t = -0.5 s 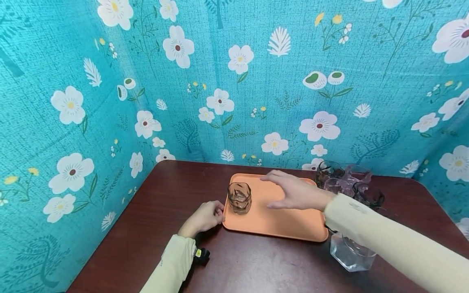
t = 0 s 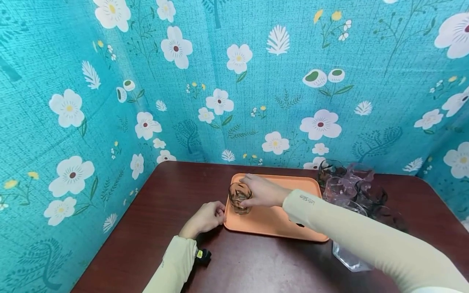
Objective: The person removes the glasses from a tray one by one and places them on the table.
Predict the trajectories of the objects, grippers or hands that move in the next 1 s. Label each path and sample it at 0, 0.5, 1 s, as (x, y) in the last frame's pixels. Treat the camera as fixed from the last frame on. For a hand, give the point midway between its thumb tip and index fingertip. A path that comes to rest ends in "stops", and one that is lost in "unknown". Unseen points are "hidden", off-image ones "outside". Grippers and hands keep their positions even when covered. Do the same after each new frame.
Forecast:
brown faceted drinking glass: (240, 198) (251, 191) (328, 193)
right hand: (243, 193) (255, 188) (336, 191)

